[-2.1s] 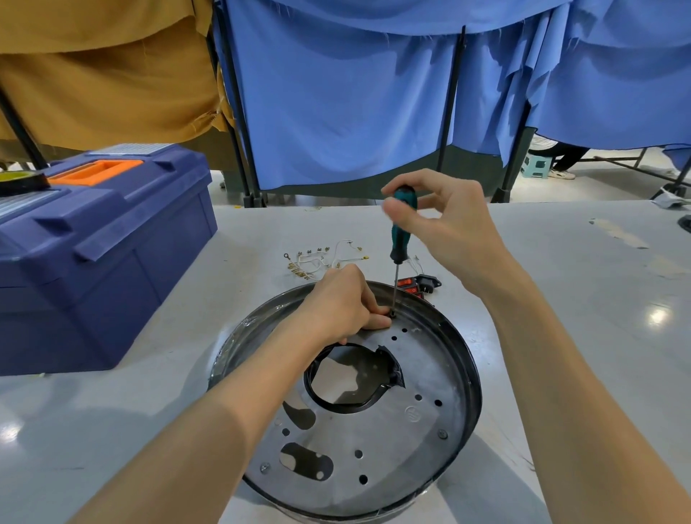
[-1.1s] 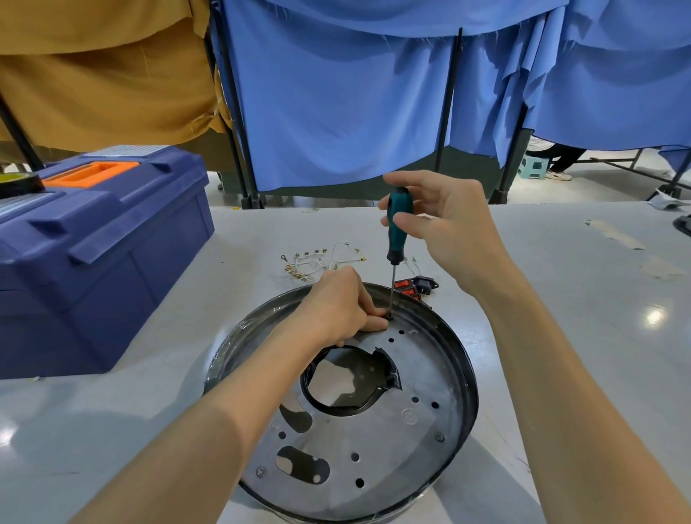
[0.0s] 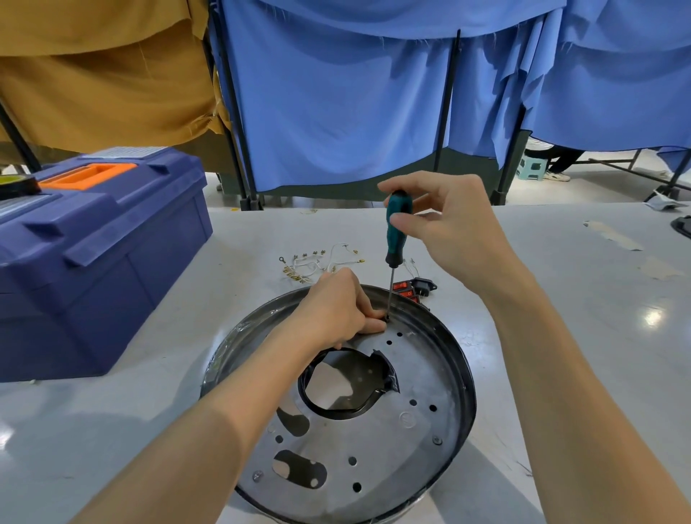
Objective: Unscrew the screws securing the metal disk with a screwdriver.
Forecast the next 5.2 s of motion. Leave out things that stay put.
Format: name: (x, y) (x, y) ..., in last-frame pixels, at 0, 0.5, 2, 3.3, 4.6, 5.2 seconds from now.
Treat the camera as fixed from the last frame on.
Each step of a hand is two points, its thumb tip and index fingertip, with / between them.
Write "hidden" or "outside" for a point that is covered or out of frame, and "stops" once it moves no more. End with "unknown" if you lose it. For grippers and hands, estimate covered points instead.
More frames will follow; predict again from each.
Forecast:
left hand: (389, 322)/(379, 320) (389, 321)/(379, 322) (389, 322)/(378, 322) (387, 323)/(376, 325) (373, 318)/(375, 313) (400, 246)/(403, 242)
right hand: (390, 215)/(381, 188) (383, 215)/(377, 194) (389, 213)/(380, 192) (361, 226)/(374, 205) (405, 223)/(385, 195) (384, 216)/(374, 200)

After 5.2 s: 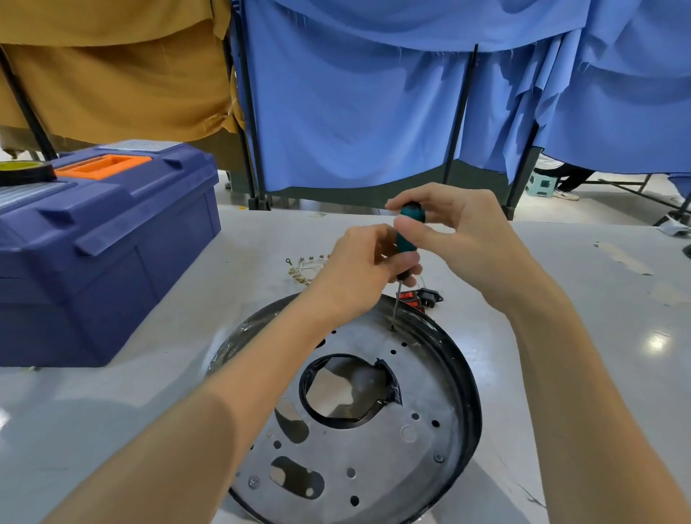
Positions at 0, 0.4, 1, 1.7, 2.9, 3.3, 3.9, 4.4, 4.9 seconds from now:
teal-handled screwdriver: (406, 250) (410, 255) (402, 256) (433, 224) (434, 301) (433, 301) (433, 300) (441, 276) (476, 303)
long silver screw: (393, 323) (392, 325) (392, 324) (392, 322) hidden hidden (392, 322) (408, 272) (455, 328)
left hand: (410, 256)/(413, 251) (405, 264)/(412, 255) (420, 275)/(408, 264) (393, 297)/(395, 281) (392, 319)/(384, 316) (374, 325)/(390, 309) (378, 301)/(382, 298) (397, 252)/(397, 258) (363, 319)/(361, 287)
right hand: (397, 224)/(388, 207) (407, 228)/(398, 208) (406, 227)/(399, 194) (436, 196)/(425, 167) (411, 312)/(411, 314) (411, 310)/(409, 314) (410, 310)/(407, 313) (395, 286)/(406, 295) (459, 339)/(479, 342)

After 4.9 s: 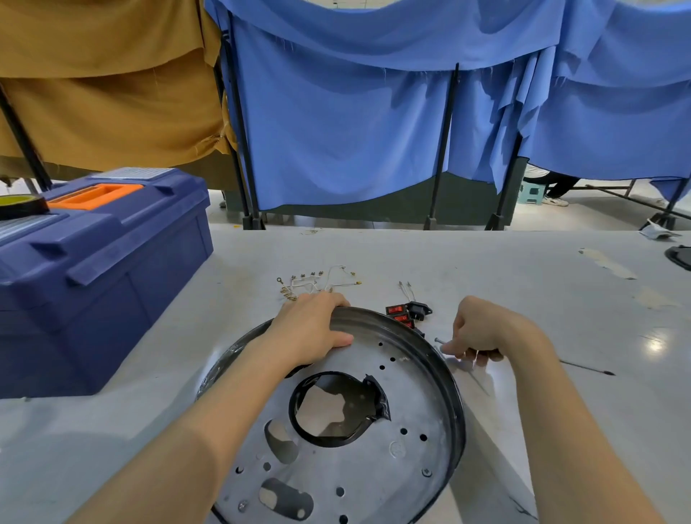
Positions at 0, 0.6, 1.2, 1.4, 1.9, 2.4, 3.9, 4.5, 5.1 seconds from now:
teal-handled screwdriver: (460, 316) (498, 341) (414, 304) (428, 292) (428, 307) (431, 315) (419, 256) (391, 276) (386, 274)
round metal disk with holes: (330, 431) (332, 431) (359, 437) (365, 435) (347, 425) (330, 425) (352, 442) stops
silver screw: (426, 472) (427, 472) (461, 412) (462, 404) (428, 373) (395, 353) (352, 345) stops
left hand: (353, 335)/(350, 304) (354, 334)/(340, 308) (351, 347)/(346, 315) (357, 336)/(350, 308) (378, 337)/(370, 307) (355, 341)/(381, 300) (332, 316)/(344, 310) stops
right hand: (449, 351)/(467, 354) (422, 316)/(458, 341) (382, 322)/(395, 325) (386, 316)/(409, 314) (395, 322)/(408, 327) (401, 334)/(417, 340) (438, 205)/(427, 208) (398, 231)/(397, 234) (389, 232)/(388, 233)

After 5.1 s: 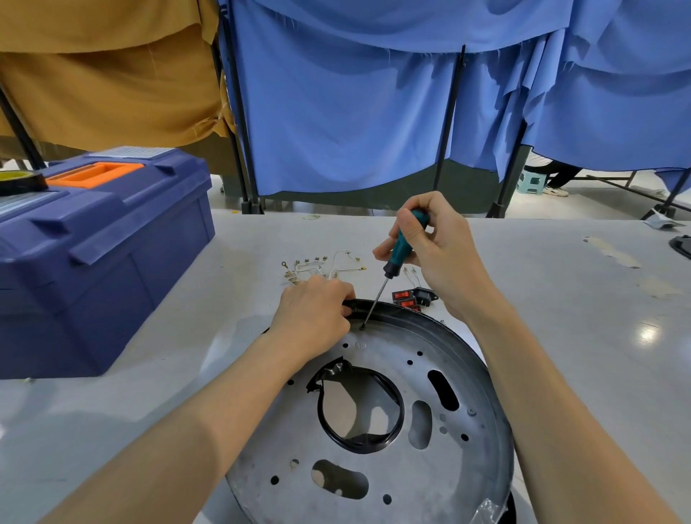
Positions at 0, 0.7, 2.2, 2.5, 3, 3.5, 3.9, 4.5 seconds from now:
teal-handled screwdriver: (397, 257) (382, 256) (366, 259) (375, 253) (378, 252) (369, 255) stops
left hand: (338, 301)/(351, 290) (382, 260)/(395, 235) (390, 285)/(384, 256) (373, 260)/(387, 265) (383, 259)/(383, 261) (387, 271)/(369, 268) (377, 275)/(369, 273) (381, 273)/(359, 274)
right hand: (401, 214)/(400, 215) (371, 236)/(363, 204) (348, 233)/(344, 204) (381, 227)/(365, 193) (385, 235)/(365, 198) (375, 240)/(352, 193) (360, 228)/(359, 200) (363, 232)/(359, 191)

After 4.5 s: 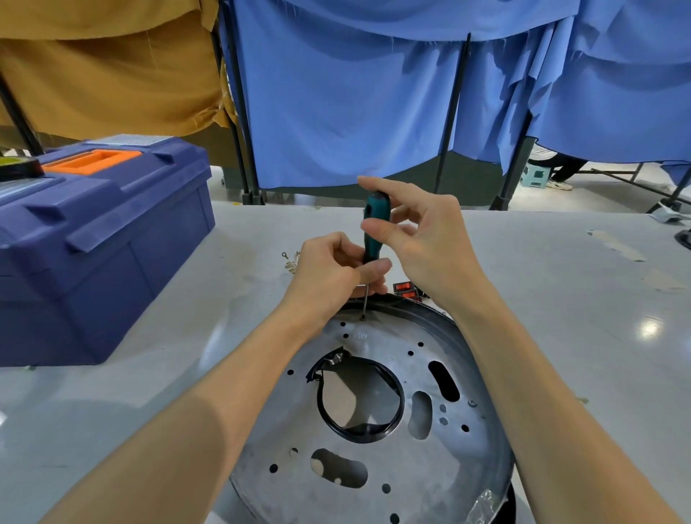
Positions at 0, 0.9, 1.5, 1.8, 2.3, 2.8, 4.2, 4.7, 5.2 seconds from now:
left hand: (383, 264)/(360, 264) (384, 253)/(377, 260) (385, 259)/(368, 261) (374, 254)/(379, 258) (375, 259)/(382, 253) (377, 259)/(376, 256) (374, 250)/(380, 254) stops
right hand: (365, 221)/(361, 178) (362, 218)/(358, 191) (348, 225)/(351, 185) (369, 221)/(361, 188) (366, 220)/(354, 187) (367, 222)/(355, 193) (375, 222)/(361, 184) (370, 229)/(357, 186) (378, 223)/(361, 187)

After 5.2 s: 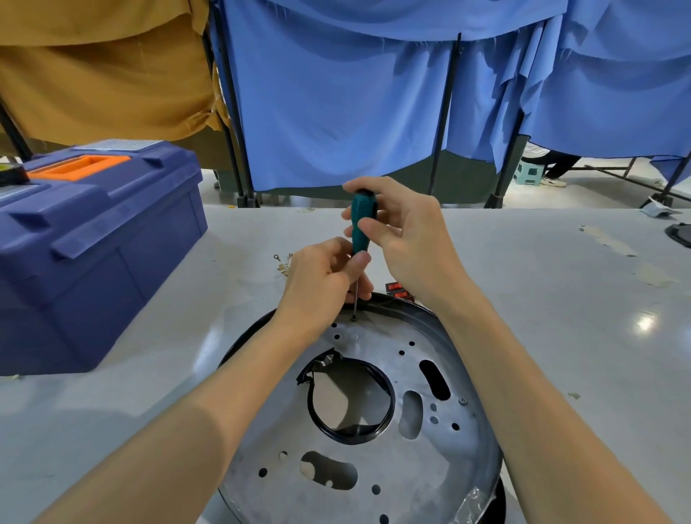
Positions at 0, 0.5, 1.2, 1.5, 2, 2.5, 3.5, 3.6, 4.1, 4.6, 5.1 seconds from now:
left hand: (361, 253)/(366, 256) (357, 248)/(367, 257) (372, 255)/(356, 260) (365, 249)/(369, 245) (358, 253)/(364, 253) (363, 247)/(366, 244) (361, 254)/(362, 259) (369, 256)/(351, 264) (371, 256)/(361, 259) (365, 256)/(350, 260) (368, 250)/(362, 251)
right hand: (365, 224)/(347, 187) (351, 220)/(342, 187) (341, 221)/(341, 190) (349, 223)/(336, 192) (346, 216)/(341, 189) (343, 222)/(340, 195) (342, 217)/(341, 185) (352, 218)/(345, 181) (355, 225)/(351, 179) (361, 222)/(347, 183) (368, 226)/(350, 184)

